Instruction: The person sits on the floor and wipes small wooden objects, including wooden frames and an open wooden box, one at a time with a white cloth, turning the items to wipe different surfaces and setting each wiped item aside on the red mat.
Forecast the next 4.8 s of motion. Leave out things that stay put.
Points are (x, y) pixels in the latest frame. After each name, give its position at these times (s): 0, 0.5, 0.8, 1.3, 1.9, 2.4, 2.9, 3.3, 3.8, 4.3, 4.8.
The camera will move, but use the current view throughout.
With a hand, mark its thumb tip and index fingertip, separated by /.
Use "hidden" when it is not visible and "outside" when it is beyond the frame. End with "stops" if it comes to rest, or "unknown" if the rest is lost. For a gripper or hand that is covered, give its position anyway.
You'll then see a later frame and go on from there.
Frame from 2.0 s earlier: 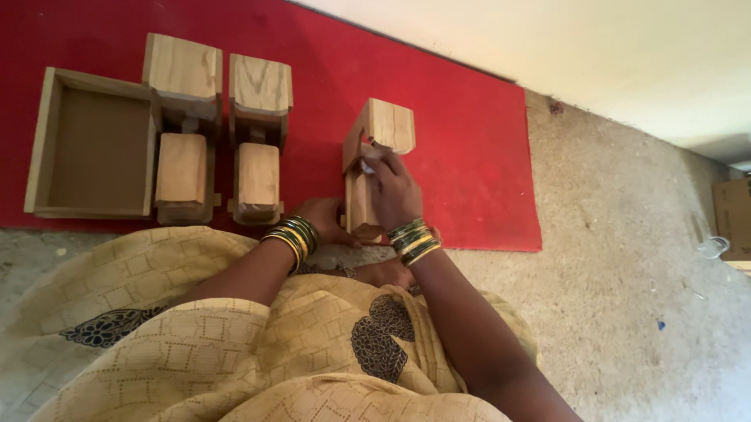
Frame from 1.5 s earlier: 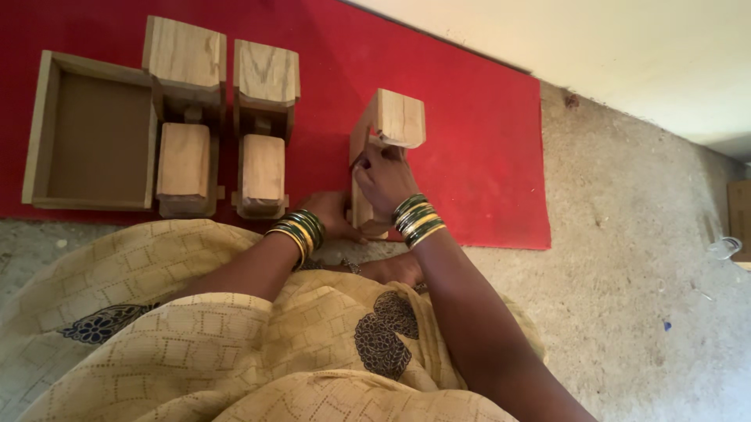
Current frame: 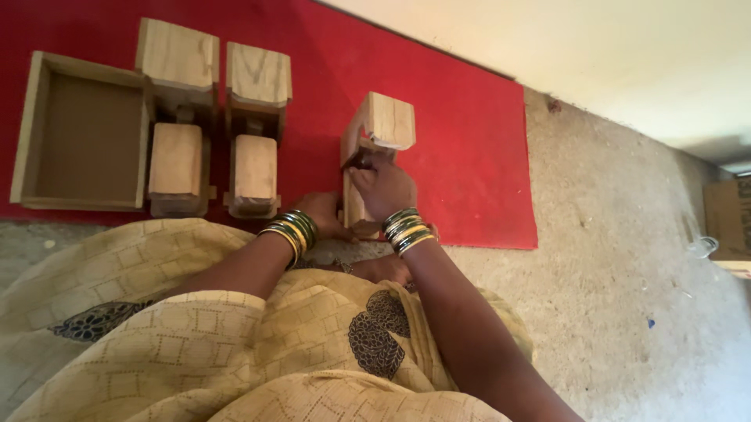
white cloth: hidden (364, 161) (361, 162) (357, 165) (350, 171) (344, 174) (334, 174) (334, 179) (369, 155) (367, 159) (416, 96)
right hand: (353, 172)/(367, 164) (353, 168)/(368, 171) (352, 169)/(354, 164) (363, 169)/(365, 151) (351, 172)/(355, 162) (353, 174)/(357, 168) (350, 179)/(350, 171) (347, 192)/(342, 184) (362, 178)/(373, 162) (362, 179)/(361, 167) (417, 100)/(409, 97)

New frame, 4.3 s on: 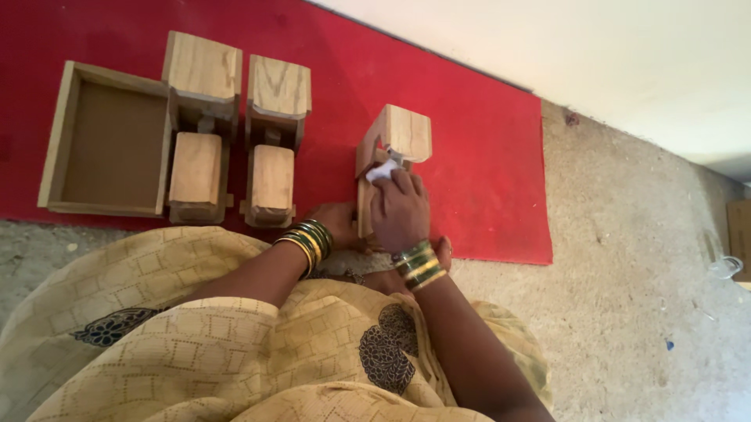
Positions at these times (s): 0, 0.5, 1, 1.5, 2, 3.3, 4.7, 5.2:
small wooden toy truck frame: (388, 168) (384, 173) (388, 173) (388, 173) (388, 171) (402, 217) (403, 222) (400, 216)
white cloth: (383, 171) (433, 108) (412, 177) (414, 169) (392, 158) (410, 224) (432, 207) (442, 227)
left hand: (368, 256)/(362, 218) (365, 254)/(358, 216) (367, 255)/(359, 220) (367, 255)/(360, 218) (370, 256)/(360, 218) (376, 191)/(383, 179) (376, 189)/(385, 186) (375, 188)/(381, 181)
right hand: (377, 190)/(376, 178) (433, 113)/(426, 109) (418, 180)/(416, 171) (401, 185)/(397, 178) (369, 189)/(376, 169) (399, 262)/(396, 253) (452, 215)/(448, 215) (462, 227)/(451, 220)

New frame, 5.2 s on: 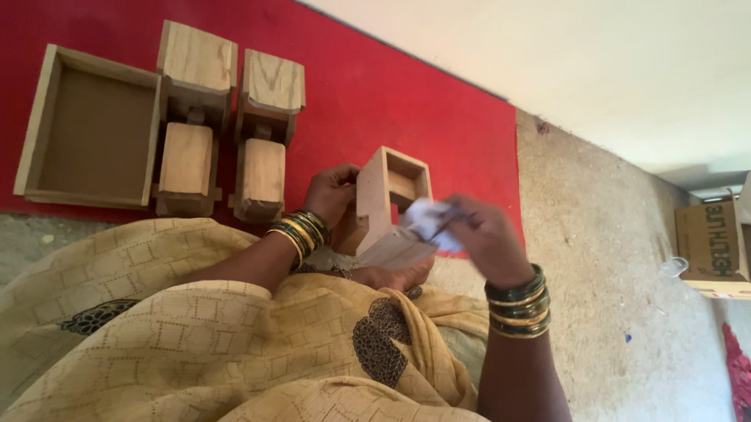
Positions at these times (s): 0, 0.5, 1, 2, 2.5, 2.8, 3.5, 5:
small wooden toy truck frame: (387, 213) (381, 208) (479, 176) (496, 196) stops
white cloth: (431, 223) (397, 237) (486, 197) (475, 242) (448, 322) (453, 339) hidden hidden
left hand: (363, 186)/(370, 179) (346, 196)/(344, 190) (391, 248)/(389, 230) (366, 262)/(337, 253) (369, 292)/(355, 270) (365, 298)/(344, 262) (422, 269)/(394, 220) (280, 206)/(220, 161)
right hand: (450, 223)/(440, 216) (400, 244)/(396, 226) (446, 223)/(482, 190) (482, 260)/(487, 236) (451, 326)/(443, 318) (458, 342)/(449, 332) (453, 347)/(452, 349) (352, 312)/(336, 292)

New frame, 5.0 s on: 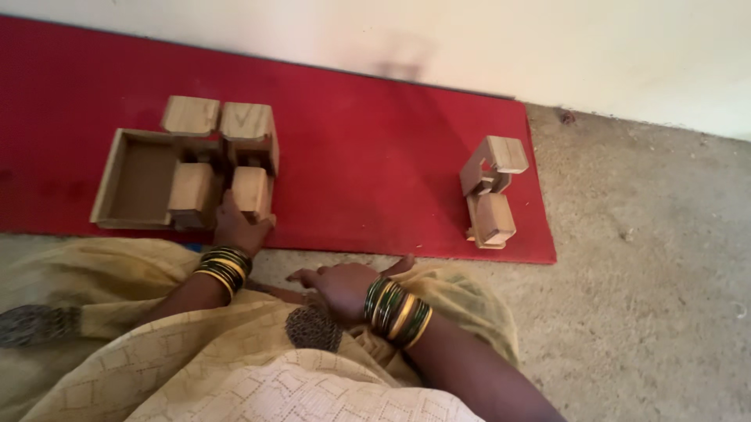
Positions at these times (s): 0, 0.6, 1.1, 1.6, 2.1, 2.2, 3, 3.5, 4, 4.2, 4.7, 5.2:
small wooden toy truck frame: (250, 163) (270, 161) (319, 170) stops
white cloth: hidden hidden (296, 190) (327, 180) (334, 227) (317, 266) (302, 188) (313, 248) (300, 242) (316, 251) (334, 176) (312, 168)
left hand: (274, 220)/(226, 190) (290, 213)/(260, 191) (313, 214)/(302, 196) (326, 228)/(299, 184) (315, 228)/(301, 185) (324, 231)/(304, 187) (295, 197)/(295, 199) (305, 239)/(313, 243) (302, 246)/(304, 247) (309, 247)/(311, 255) (308, 228)/(290, 195) (318, 239)/(298, 203)
right hand: (305, 295)/(301, 282) (330, 291)/(321, 282) (298, 211)/(301, 190) (342, 205)/(339, 193) (330, 242)/(330, 239) (322, 259)/(319, 251) (320, 221)/(331, 197) (320, 219)/(329, 195) (324, 218)/(333, 195) (323, 211)/(331, 197) (328, 193)/(326, 180) (317, 179)/(311, 170)

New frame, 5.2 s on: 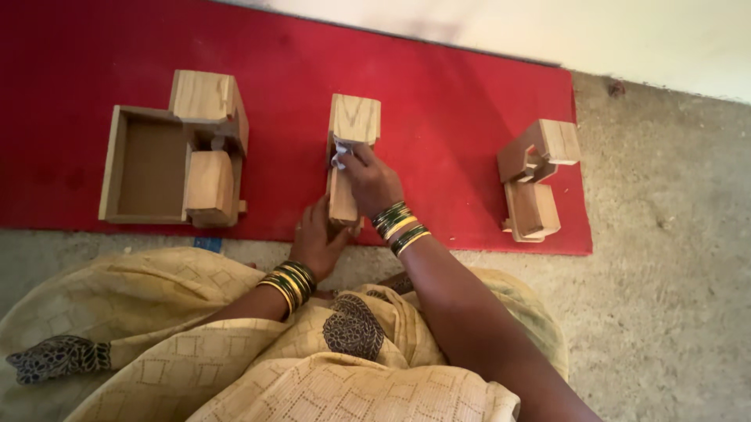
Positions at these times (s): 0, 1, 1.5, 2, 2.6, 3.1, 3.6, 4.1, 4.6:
white cloth: (341, 155) (337, 155) (362, 158) (375, 163) (359, 159) (356, 154) (343, 160) (360, 164) (378, 101)
right hand: (347, 168)/(340, 157) (327, 178)/(333, 162) (333, 173)/(346, 154) (334, 172)/(344, 161) (337, 173)/(343, 164) (333, 186)/(340, 146) (328, 179)/(347, 160) (380, 162)/(383, 163) (346, 144)/(348, 124)

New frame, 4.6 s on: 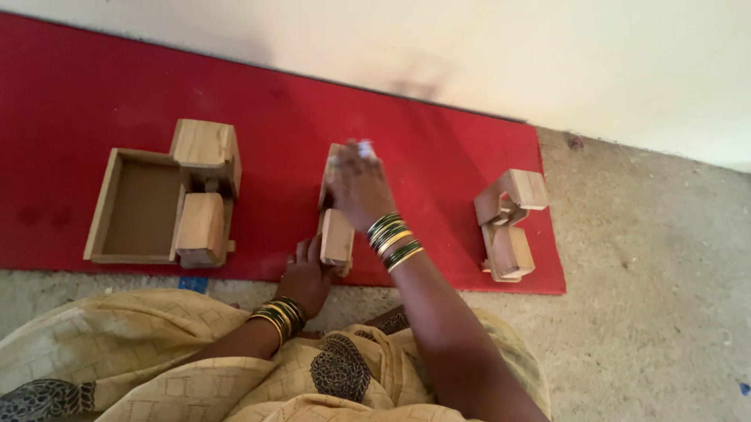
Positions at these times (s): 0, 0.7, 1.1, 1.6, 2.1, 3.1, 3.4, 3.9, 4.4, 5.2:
small wooden toy truck frame: (341, 207) (341, 206) (341, 204) (338, 205) (336, 205) (340, 203) (341, 203) (359, 204) (334, 192) (335, 213)
white cloth: (365, 150) (360, 198) (321, 219) (308, 161) (324, 196) (314, 260) (299, 245) (299, 204) (272, 149) (337, 180)
left hand: (333, 270)/(315, 237) (329, 270)/(315, 232) (334, 262)/(321, 227) (321, 185)/(318, 171) (314, 202)/(305, 209) (326, 270)/(323, 272) (305, 258)/(292, 261) (299, 214)/(292, 213) (258, 152)/(272, 145) (324, 189)/(317, 183)
right hand: (335, 188)/(336, 170) (358, 216)/(364, 206) (342, 252)/(338, 251) (347, 269)/(352, 255) (342, 258)/(351, 260) (339, 245)/(353, 222) (314, 244)/(334, 201) (340, 234)/(362, 205) (327, 229)/(329, 210) (325, 245)/(317, 218)

